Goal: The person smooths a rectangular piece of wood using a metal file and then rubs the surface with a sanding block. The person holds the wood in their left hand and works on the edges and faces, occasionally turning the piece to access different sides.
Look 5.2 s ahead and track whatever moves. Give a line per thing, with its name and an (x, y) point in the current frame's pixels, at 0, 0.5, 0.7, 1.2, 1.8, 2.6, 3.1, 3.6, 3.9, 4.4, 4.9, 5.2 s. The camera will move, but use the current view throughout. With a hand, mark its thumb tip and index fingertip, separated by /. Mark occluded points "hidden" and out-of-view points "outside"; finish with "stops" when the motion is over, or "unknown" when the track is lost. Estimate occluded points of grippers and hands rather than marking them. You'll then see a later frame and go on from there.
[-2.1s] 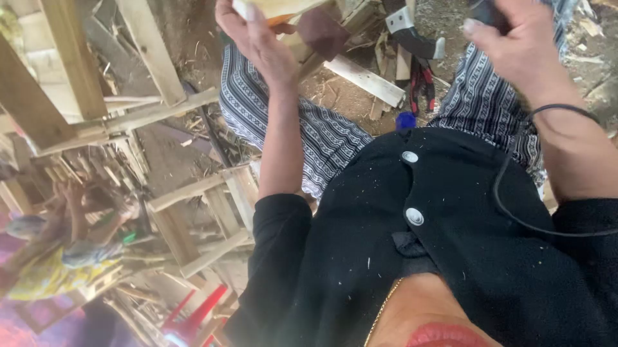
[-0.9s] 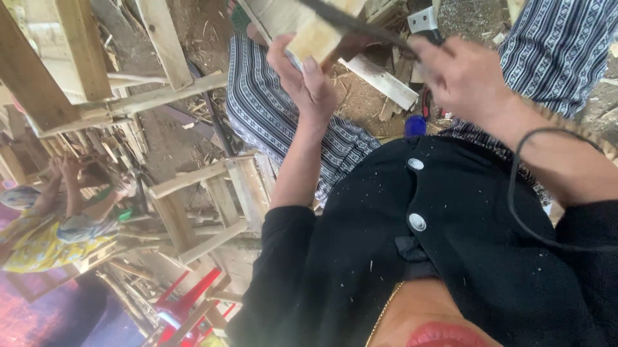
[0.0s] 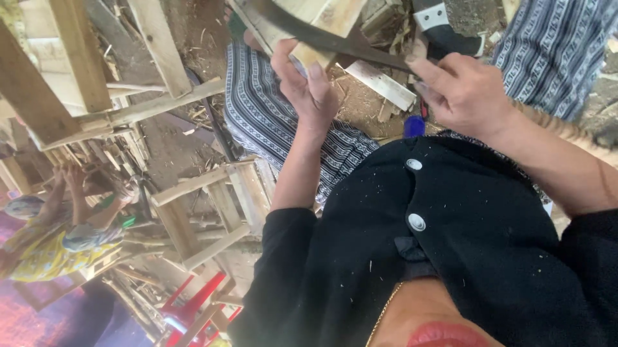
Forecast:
long metal file with wooden handle: (367, 54) (363, 56) (363, 53) (396, 32) (380, 26) (378, 27) (372, 50) (386, 17) (377, 29) (382, 20) (366, 40) (369, 43)
left hand: (312, 63)/(303, 52) (310, 60)/(300, 41) (312, 61)/(295, 40) (322, 64)/(314, 44) (314, 60)/(307, 44) (318, 61)/(307, 46) (325, 69)/(314, 49) (330, 69)/(316, 48) (328, 70)/(321, 51) (325, 70)/(313, 49) stops
right hand: (416, 85)/(408, 61) (415, 86)/(405, 63) (410, 80)/(397, 66) (433, 68)/(417, 47) (423, 62)/(409, 41) (424, 60)/(406, 41) (413, 79)/(402, 54) (423, 46)/(410, 28) (419, 57)/(408, 40) (423, 52)/(409, 33) (413, 65)/(401, 53) (415, 73)/(405, 59)

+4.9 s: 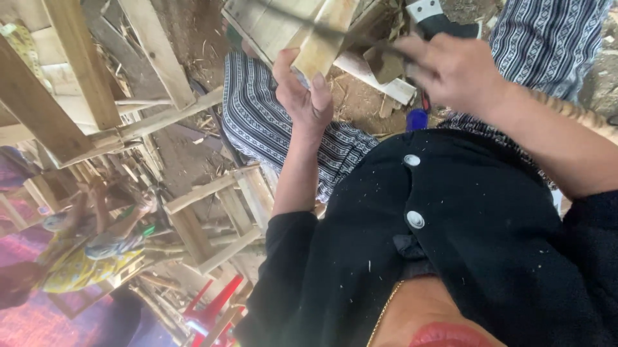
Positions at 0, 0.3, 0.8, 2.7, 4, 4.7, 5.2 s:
rectangular piece of pale wood: (324, 39) (326, 37) (326, 36) outside outside outside outside
long metal file with wooden handle: (357, 40) (360, 43) (374, 19) hidden outside outside outside
left hand: (314, 73)/(303, 56) (315, 73)/(302, 57) (312, 72)/(299, 55) outside outside outside outside
right hand: (406, 61)/(392, 50) (409, 69)/(398, 56) (419, 49)/(405, 35) unknown

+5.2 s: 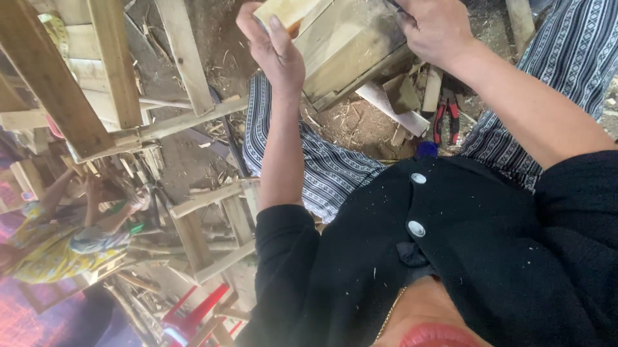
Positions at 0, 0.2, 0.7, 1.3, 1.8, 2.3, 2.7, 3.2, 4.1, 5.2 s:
rectangular piece of pale wood: (287, 10) (287, 13) (296, 18) (297, 11) (298, 12) (304, 10) (305, 13) (305, 10) (307, 5) (299, 5)
long metal file with wooden handle: (394, 5) (347, 21) (349, 26) (367, 6) (361, 18) (369, 10) (384, 6) (345, 23) outside hidden
left hand: (272, 19)/(263, 10) (275, 21)/(263, 9) (287, 31)/(280, 19) (286, 24)/(279, 13) (296, 27)/(284, 10) (291, 24)/(284, 11) (295, 26)/(284, 8) (293, 24)/(282, 9) (290, 20)/(280, 8) (289, 18)/(278, 6)
right hand: (406, 18)/(385, 0) (389, 47)/(374, 35) (390, 51)/(377, 35) (401, 35)/(391, 18) (403, 48)/(391, 28) (400, 39)/(386, 23) (398, 34)/(383, 8) (389, 48)/(376, 36) (399, 18)/(395, 2) unknown

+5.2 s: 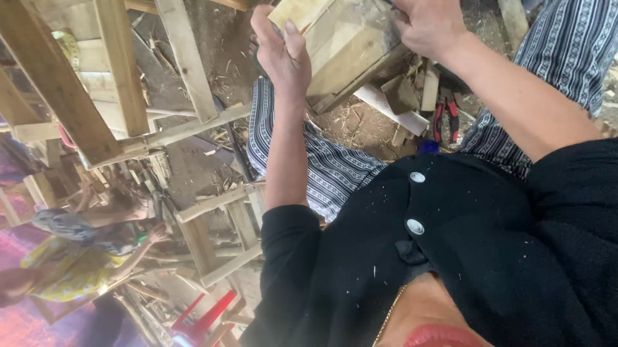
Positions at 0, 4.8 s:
rectangular piece of pale wood: (297, 13) (290, 69)
left hand: (288, 26)/(278, 15) (284, 84)/(273, 71)

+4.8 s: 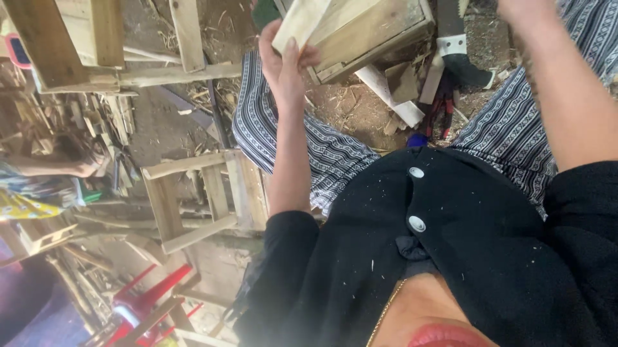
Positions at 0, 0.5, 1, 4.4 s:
rectangular piece of pale wood: (301, 23) outside outside outside
left hand: (291, 40)/(281, 23) outside outside outside

